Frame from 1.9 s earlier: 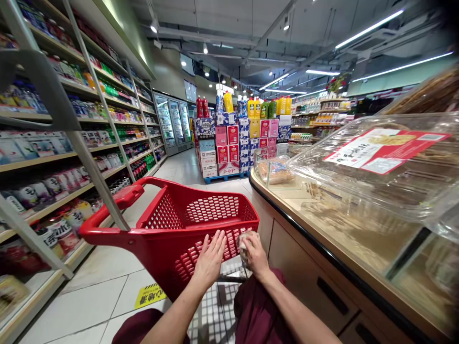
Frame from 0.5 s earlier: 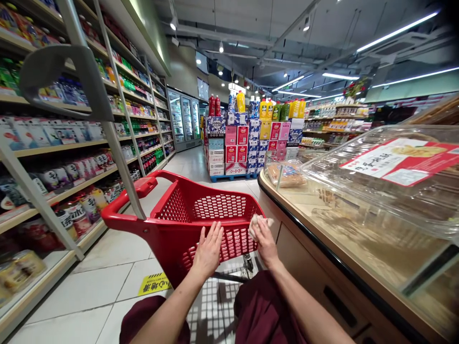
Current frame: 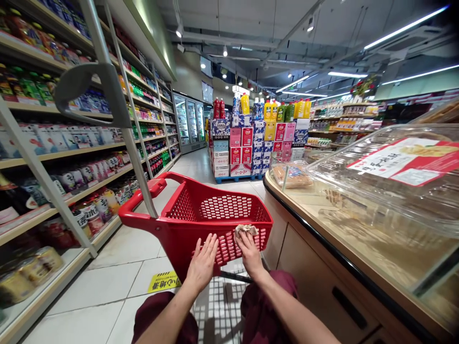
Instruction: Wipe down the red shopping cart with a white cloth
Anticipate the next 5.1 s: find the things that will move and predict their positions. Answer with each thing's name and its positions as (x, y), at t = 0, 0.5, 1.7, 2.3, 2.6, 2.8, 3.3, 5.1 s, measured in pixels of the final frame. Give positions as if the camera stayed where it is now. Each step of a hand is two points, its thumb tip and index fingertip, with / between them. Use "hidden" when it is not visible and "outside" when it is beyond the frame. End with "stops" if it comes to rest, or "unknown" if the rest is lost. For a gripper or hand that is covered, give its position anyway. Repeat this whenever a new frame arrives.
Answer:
white cloth: (245, 232) (219, 247) (181, 222) (210, 222) (251, 217) (233, 220) (258, 217) (224, 221)
left hand: (212, 255)/(219, 238) (197, 259)/(203, 239) (169, 246)/(169, 224) (191, 241)/(195, 220) (195, 241)/(197, 220) (196, 241)/(198, 219) (195, 242)/(199, 220) (181, 244)/(185, 220)
right hand: (244, 241)/(234, 231) (222, 251)/(213, 243) (183, 231)/(177, 222) (213, 228)/(209, 217) (250, 222)/(240, 214) (245, 229)/(235, 220) (255, 221)/(247, 214) (228, 226)/(220, 219)

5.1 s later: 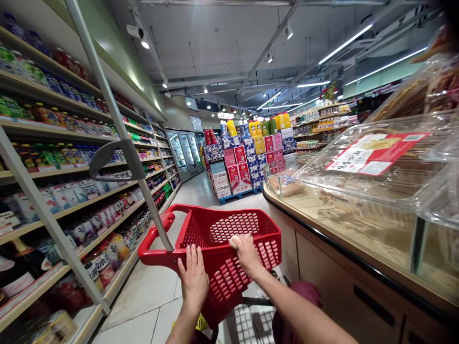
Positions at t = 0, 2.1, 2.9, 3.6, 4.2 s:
white cloth: (235, 241) (251, 234) (224, 242) (208, 248) (264, 230)
left hand: (200, 271)/(200, 247) (206, 269)/(204, 246) (183, 276)/(183, 251) (198, 272)/(196, 247) (218, 267)/(218, 245)
right hand: (240, 244)/(231, 239) (250, 244)/(240, 234) (224, 247)/(216, 240) (224, 254)/(213, 243) (262, 238)/(253, 231)

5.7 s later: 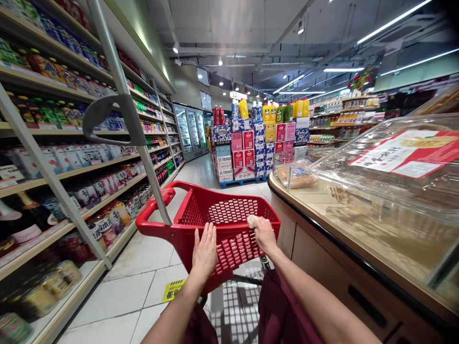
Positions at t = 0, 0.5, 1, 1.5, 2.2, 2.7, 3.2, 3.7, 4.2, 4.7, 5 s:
white cloth: (252, 221) (238, 222) (205, 228) (190, 227) (249, 221) (227, 225) (211, 226) (138, 164) (144, 168) (173, 246) (172, 239)
left hand: (214, 246)/(216, 227) (202, 248)/(203, 227) (190, 250)/(192, 227) (176, 251)/(180, 228) (208, 247)/(213, 227) (210, 248)/(215, 228) (176, 251)/(179, 228) (138, 246)/(134, 223) (140, 248)/(135, 224) (149, 262)/(148, 237) (154, 265)/(153, 241)
right hand: (251, 229)/(241, 219) (240, 230)/(232, 220) (219, 233)/(210, 223) (204, 236)/(194, 223) (257, 228)/(248, 219) (244, 233)/(234, 222) (217, 234)/(208, 222) (148, 190)/(131, 183) (155, 197)/(136, 193) (170, 260)/(166, 257) (172, 260)/(170, 259)

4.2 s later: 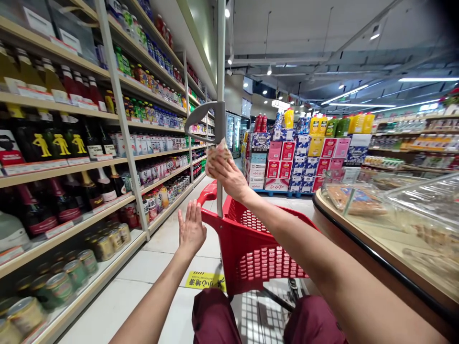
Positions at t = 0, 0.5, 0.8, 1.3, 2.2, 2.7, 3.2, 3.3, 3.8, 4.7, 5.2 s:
red shopping cart: (257, 241) (257, 241) (257, 241) (257, 241) (257, 241) (257, 241) (257, 241) (257, 241) (258, 232) (272, 234) (273, 230)
white cloth: (217, 160) (221, 233) (221, 228) (230, 236) (283, 254) (304, 246) (328, 240) (327, 265) (278, 231) (248, 221) (286, 220)
left hand: (199, 226)/(199, 205) (203, 241)/(205, 219) (207, 245)/(209, 224) (224, 252)/(227, 231) (267, 256)/(271, 237) (285, 259)/(291, 242) (288, 257)/(296, 240) (279, 251)/(286, 234) (250, 226)/(248, 224) (224, 219)/(219, 210) (270, 223)/(268, 212)
right hand: (220, 186)/(208, 179) (218, 245)/(215, 242) (220, 246)/(217, 245) (233, 248)/(231, 247) (283, 254)/(278, 251) (308, 253)/(301, 248) (333, 258)/(323, 248) (333, 264)/(324, 257) (294, 242)/(282, 230) (258, 230)/(250, 216) (292, 227)/(284, 215)

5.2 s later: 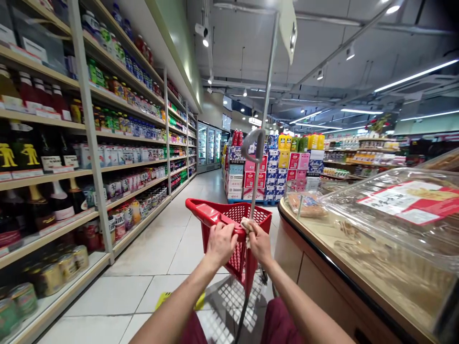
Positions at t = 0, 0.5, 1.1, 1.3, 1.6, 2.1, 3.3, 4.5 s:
white cloth: (247, 226) (247, 216) (234, 218) (243, 216) (224, 218) (251, 216) (244, 221) (250, 219)
left hand: (231, 230)/(231, 220) (228, 226)/(227, 214) (216, 236)/(219, 217) (211, 238)/(215, 217) (210, 240)/(215, 219) (210, 239)/(213, 219) (234, 226)/(238, 215) (247, 222)/(249, 216)
right hand: (251, 232)/(245, 223) (255, 219)/(248, 214) (242, 223)/(235, 214) (243, 223)/(236, 214) (235, 224)/(227, 216) (245, 222)/(240, 213) (261, 225)/(255, 218) (274, 225)/(271, 214)

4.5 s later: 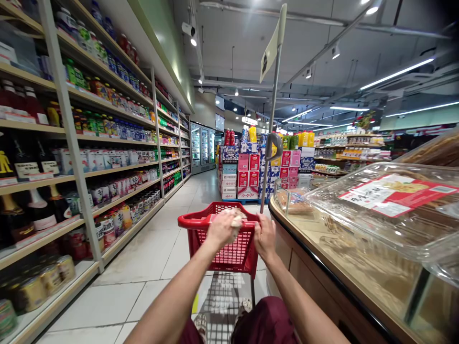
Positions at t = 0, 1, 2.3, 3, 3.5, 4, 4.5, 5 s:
red shopping cart: (224, 237) (222, 237) (222, 238) (222, 240) (222, 239) (206, 240) (190, 248) (188, 256)
white cloth: (235, 221) (240, 219) (230, 220) (231, 222) (214, 229) (221, 240) (208, 242) (204, 248)
left hand: (232, 224)/(234, 218) (237, 224)/(238, 215) (226, 225)/(230, 217) (227, 226)/(230, 218) (213, 227)/(213, 224) (216, 231)/(220, 230) (208, 239)/(213, 231) (207, 247)/(211, 236)
right hand: (259, 226)/(256, 215) (252, 223)/(248, 214) (246, 222)/(243, 213) (241, 225)/(238, 216) (248, 224)/(246, 215) (240, 220)/(233, 217) (247, 224)/(240, 222) (254, 224)/(246, 224)

